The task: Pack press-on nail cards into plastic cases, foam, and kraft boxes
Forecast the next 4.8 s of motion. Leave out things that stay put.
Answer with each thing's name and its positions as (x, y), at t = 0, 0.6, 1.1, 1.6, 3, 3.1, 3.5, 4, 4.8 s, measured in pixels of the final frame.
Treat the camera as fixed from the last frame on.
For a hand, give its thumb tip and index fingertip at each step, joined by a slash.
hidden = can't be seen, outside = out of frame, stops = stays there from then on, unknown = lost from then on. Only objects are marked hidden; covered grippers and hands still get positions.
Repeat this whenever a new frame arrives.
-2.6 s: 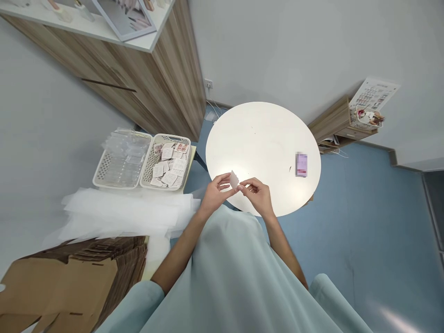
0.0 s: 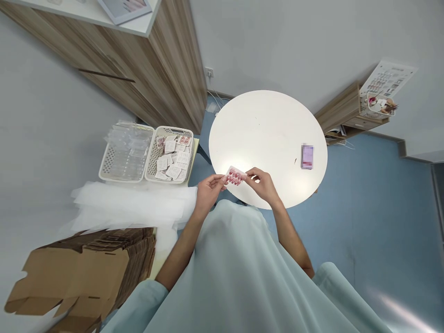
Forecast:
white card of pink press-on nails: (235, 177) (241, 176) (246, 179) (252, 176) (232, 178) (230, 178) hidden hidden hidden
left hand: (228, 177)/(226, 178) (233, 172)/(234, 174) (242, 172)/(238, 167) (247, 172)/(243, 174) (226, 181)/(224, 181) (222, 181)/(222, 180) (179, 173)/(180, 171) (125, 152)/(101, 143) (120, 149)/(86, 136)
right hand: (242, 175)/(243, 179) (253, 174)/(247, 176) (254, 182)/(255, 181) (263, 175)/(260, 178) (237, 182)/(240, 183) (235, 181)/(238, 182) (206, 174)/(211, 177) (176, 175)/(184, 178) (182, 179)/(189, 182)

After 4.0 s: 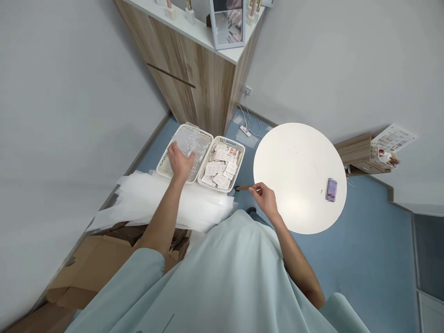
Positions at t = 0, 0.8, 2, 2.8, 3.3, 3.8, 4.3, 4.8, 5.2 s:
clear hinged plastic case: hidden hidden (315, 204) (321, 213) (318, 204) (302, 197) (283, 202) (269, 203) (271, 202)
left hand: (193, 152)/(178, 141) (190, 149)/(168, 133) (319, 211)/(305, 188) (328, 224)/(323, 201) (322, 215)/(311, 189) (296, 203)/(286, 191) (285, 203)/(278, 192) (271, 206)/(261, 196) (273, 204)/(264, 194)
right hand: (250, 187)/(252, 190) (255, 192)/(256, 195) (320, 215)/(318, 207) (317, 224)/(320, 200) (320, 214)/(322, 200) (311, 195)/(309, 200) (293, 190)/(287, 193) (270, 198)/(271, 190) (279, 195)/(278, 193)

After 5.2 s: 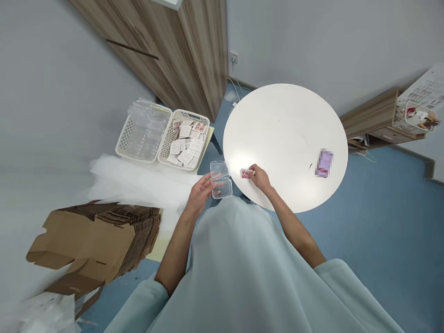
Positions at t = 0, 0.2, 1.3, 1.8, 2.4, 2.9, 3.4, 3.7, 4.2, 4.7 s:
white card of pink press-on nails: (246, 174) (256, 171) (249, 184) (249, 194) (245, 189) (250, 186) (252, 185) (253, 182) (245, 177) (240, 174)
clear hinged plastic case: (221, 179) (230, 176) (249, 175) (250, 183) (245, 188) (250, 185) (252, 184) (253, 182) (243, 173) (240, 173)
left hand: (218, 181)/(216, 172) (226, 179)/(225, 167) (241, 178)/(244, 164) (242, 186)/(245, 172) (236, 179)/(240, 172) (244, 182)/(246, 170) (248, 185)/(244, 172) (247, 187)/(242, 178) (238, 176)/(235, 173) (233, 176)/(233, 173)
right hand: (250, 173)/(249, 171) (259, 170)/(261, 169) (252, 181)/(252, 177) (263, 166)/(260, 168) (260, 184)/(257, 179) (259, 197)/(263, 193) (259, 194)/(259, 197) (259, 191)/(258, 195) (246, 179)/(248, 185) (244, 179)/(247, 184)

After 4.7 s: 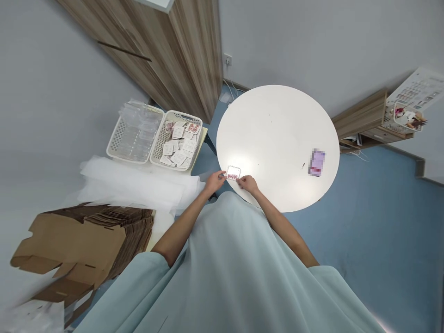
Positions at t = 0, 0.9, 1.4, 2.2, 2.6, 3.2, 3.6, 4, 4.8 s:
white foam wrap sheet: (141, 184) (141, 184) (135, 184) (158, 185) (215, 159) (263, 163) (260, 152) (247, 152) (266, 154)
left hand: (226, 176)/(226, 173) (163, 188)/(153, 181) (151, 189)/(159, 186) (167, 181)/(154, 169) (221, 169)/(216, 166) (270, 155)/(265, 147) unknown
right hand: (237, 179)/(240, 185) (180, 182)/(184, 185) (168, 189)/(171, 188) (179, 171)/(185, 174) (262, 159)/(261, 163) (297, 178)/(294, 180) (278, 181)/(274, 183) (276, 170)/(273, 172) (281, 180)/(281, 184)

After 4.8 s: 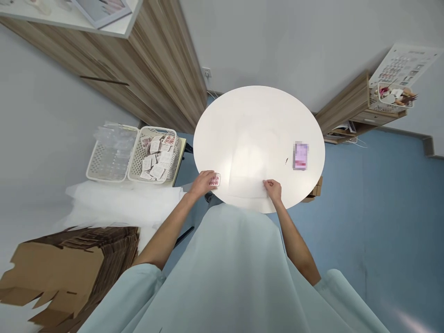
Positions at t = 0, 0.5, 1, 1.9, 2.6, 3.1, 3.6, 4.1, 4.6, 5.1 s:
white card of pink press-on nails: (214, 180) (239, 180) (246, 181) (246, 180) (243, 183) (243, 183) hidden hidden hidden hidden
clear hinged plastic case: (214, 180) (239, 180) (247, 180) (246, 180) (243, 183) (243, 183) hidden hidden hidden hidden
white foam wrap sheet: (248, 155) (250, 155) (254, 154) (246, 153) (244, 154) (243, 154) (242, 157) (240, 157) (239, 149) (239, 149)
left hand: (215, 186)/(218, 173) (234, 185)/(241, 174) (239, 187)/(247, 174) (240, 179)/(239, 181) (235, 181)/(235, 182) (235, 181)/(235, 174) (244, 196)/(246, 183) (240, 193)/(245, 182) (237, 178)/(231, 169) (238, 174)/(238, 163)
right hand: (263, 180)/(264, 184) (267, 182)/(270, 181) (266, 189)/(266, 192) (237, 188)/(238, 190) (247, 182)/(249, 183) (247, 181)/(250, 181) (249, 183)/(253, 185) (253, 190)/(247, 183) (248, 177)/(248, 174) (245, 176)/(244, 168)

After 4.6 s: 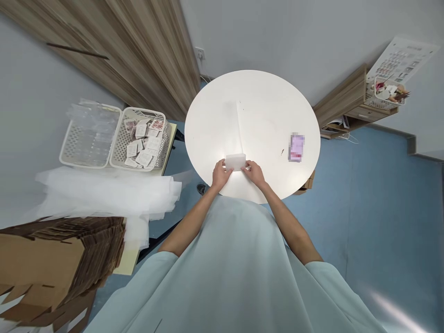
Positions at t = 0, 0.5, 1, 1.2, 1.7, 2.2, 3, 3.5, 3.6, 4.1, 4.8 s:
white foam wrap sheet: (234, 139) (234, 138) (235, 149) (235, 155) (234, 150) (234, 149) (235, 166) (233, 159) (233, 159) (233, 159) (232, 164)
left hand: (232, 168)/(225, 159) (232, 165)/(233, 152) (238, 181)/(238, 168) (237, 190)/(237, 174) (233, 174)/(231, 175) (231, 169)/(223, 157) (235, 190)/(236, 179) (231, 170)/(228, 177) (230, 170)/(227, 173) (232, 174)/(235, 165) (231, 173)/(229, 176)
right hand: (242, 167)/(243, 165) (240, 166)/(239, 158) (240, 181)/(237, 171) (241, 188)/(239, 177) (241, 173)/(242, 172) (242, 166)/(244, 163) (241, 189)/(239, 179) (243, 168)/(242, 170) (242, 168)/(241, 168) (239, 174)/(234, 168) (241, 171)/(238, 165)

